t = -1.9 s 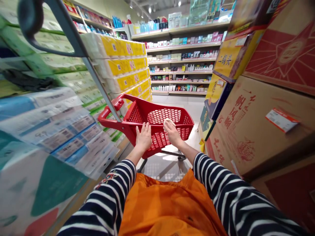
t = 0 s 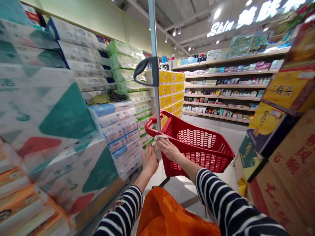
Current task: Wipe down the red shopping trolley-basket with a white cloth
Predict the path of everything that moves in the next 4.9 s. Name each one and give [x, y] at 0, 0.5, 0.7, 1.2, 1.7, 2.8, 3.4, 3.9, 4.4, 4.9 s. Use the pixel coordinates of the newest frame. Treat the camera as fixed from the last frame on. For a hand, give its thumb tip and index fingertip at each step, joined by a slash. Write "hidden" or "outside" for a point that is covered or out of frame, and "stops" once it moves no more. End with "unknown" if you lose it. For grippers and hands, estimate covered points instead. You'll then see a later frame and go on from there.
white cloth: [160, 138] [167, 136] [171, 151] [187, 147] [200, 147] [224, 157] [232, 153] [226, 151] [200, 145] [170, 113]
left hand: [155, 159]/[154, 146] [159, 157]/[157, 145] [164, 164]/[163, 151] [177, 166]/[177, 152] [190, 164]/[191, 151] [213, 169]/[215, 157] [209, 166]/[211, 154] [182, 154]/[183, 142] [182, 154]/[182, 141] [163, 142]/[159, 130]
right hand: [162, 149]/[155, 146] [169, 146]/[162, 141] [172, 160]/[166, 156] [187, 156]/[181, 151] [202, 158]/[195, 151] [230, 167]/[223, 157] [230, 156]/[225, 148] [227, 158]/[221, 149] [203, 153]/[197, 146] [172, 122]/[166, 116]

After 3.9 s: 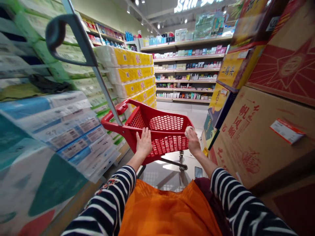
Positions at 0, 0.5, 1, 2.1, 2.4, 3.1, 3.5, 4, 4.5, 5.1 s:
white cloth: [188, 131] [167, 130] [122, 101] [136, 148] [137, 130] [159, 137] [165, 127] [179, 135] [185, 142] [179, 130]
left hand: [149, 142]/[149, 130] [148, 142]/[148, 130] [125, 136]/[117, 123] [126, 162]/[124, 149] [130, 152]/[127, 139] [150, 151]/[149, 138] [155, 143]/[155, 130] [169, 151]/[172, 138] [171, 151]/[173, 138] [150, 141]/[148, 129]
right hand: [189, 136]/[185, 130] [169, 137]/[164, 131] [126, 112]/[117, 105] [136, 156]/[130, 155] [140, 140]/[133, 137] [161, 146]/[155, 142] [167, 136]/[162, 131] [183, 143]/[177, 137] [189, 148]/[182, 142] [181, 134]/[177, 128]

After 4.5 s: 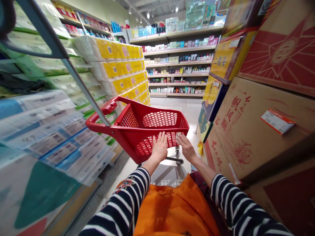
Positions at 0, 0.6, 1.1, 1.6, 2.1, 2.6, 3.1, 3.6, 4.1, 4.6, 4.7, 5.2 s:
red shopping trolley: [146, 130] [145, 128] [149, 127] [154, 127] [158, 129] [163, 127] [168, 128] [168, 130] [161, 130] [158, 129] stops
white cloth: [179, 137] [173, 125] [146, 123] [145, 121] [152, 122] [175, 118] [172, 115] [192, 112] [180, 113] [153, 116] [154, 114] [155, 111]
left hand: [165, 147]/[166, 135] [143, 139]/[140, 127] [133, 138]/[132, 127] [134, 133]/[130, 120] [145, 131]/[142, 125] [164, 126]/[160, 116] [167, 126]/[164, 114] [158, 126]/[155, 116] [148, 127]/[139, 116] [132, 133]/[124, 120] [131, 133]/[125, 119] [130, 131]/[120, 117]
right hand: [183, 143]/[176, 137] [175, 130]/[171, 124] [148, 126]/[143, 121] [145, 129]/[138, 120] [154, 128]/[146, 120] [177, 118]/[171, 114] [168, 121]/[163, 116] [192, 113]/[187, 108] [180, 119]/[171, 111] [154, 118]/[149, 114] [154, 116]/[149, 113] [154, 119]/[150, 116]

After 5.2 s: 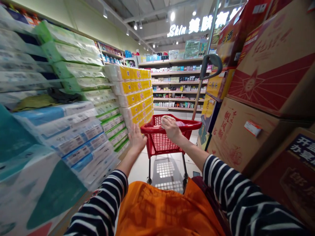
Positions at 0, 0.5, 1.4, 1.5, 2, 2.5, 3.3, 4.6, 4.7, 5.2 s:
white cloth: [165, 120] [177, 121] [170, 119] [159, 121] [146, 133] [159, 120] [177, 119] [188, 121] [179, 121] [184, 122]
left hand: [145, 136]/[138, 124] [156, 139]/[156, 126] [160, 140]/[159, 127] [155, 142]/[152, 129] [145, 151]/[141, 138] [152, 133]/[148, 122] [159, 133]/[155, 121] [162, 132]/[160, 122] [163, 134]/[161, 123] [160, 130]/[156, 124]
right hand: [165, 126]/[161, 124] [177, 127]/[171, 123] [167, 126]/[162, 122] [157, 128]/[152, 126] [146, 143]/[142, 140] [157, 123]/[153, 121] [178, 125]/[171, 122] [187, 124]/[180, 120] [179, 126]/[173, 121] [186, 129]/[180, 122]

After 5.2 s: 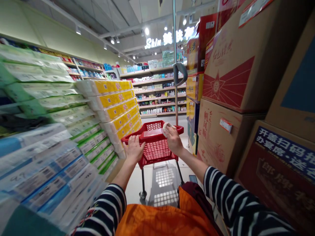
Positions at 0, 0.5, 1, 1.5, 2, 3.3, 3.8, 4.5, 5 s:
white cloth: [166, 128] [157, 130] [157, 128] [159, 130] [153, 131] [139, 134] [140, 136] [151, 138] [158, 137]
left hand: [143, 142]/[139, 135] [158, 130]/[155, 124] [159, 133]/[156, 127] [159, 134]/[157, 129] [156, 132]/[153, 129] [140, 132]/[138, 131] [141, 136]/[140, 133] [151, 142]/[152, 137] [157, 139]/[158, 136]
right hand: [169, 135]/[163, 130] [157, 139]/[154, 126] [167, 140]/[162, 131] [169, 140]/[162, 132] [172, 134]/[166, 130] [170, 133]/[164, 130] [170, 130]/[166, 128] [169, 127]/[169, 123] [167, 136]/[164, 137]

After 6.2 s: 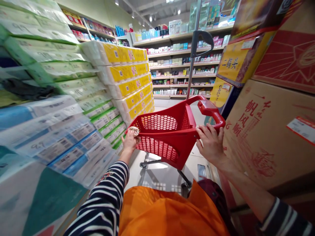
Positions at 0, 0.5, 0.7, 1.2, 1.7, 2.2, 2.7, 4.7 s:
red shopping trolley: [166, 133] [166, 133] [167, 132] [167, 134] [169, 131] [167, 132] [162, 134] [154, 138]
white cloth: [134, 133] [154, 131] [166, 131] [163, 132] [186, 129] [183, 128] [155, 134] [125, 149]
left hand: [136, 137]/[136, 130] [153, 136]/[156, 129] [165, 136]/[167, 128] [164, 136]/[166, 129] [184, 132]/[186, 125] [180, 129]/[181, 123] [154, 135]/[155, 129] [126, 149]/[126, 146]
right hand: [198, 138]/[195, 129] [198, 138]/[194, 129] [199, 139]/[195, 129] [203, 138]/[197, 127] [213, 130]/[212, 118] [209, 128]/[208, 118] [209, 127]/[206, 117] [159, 149]/[155, 137]

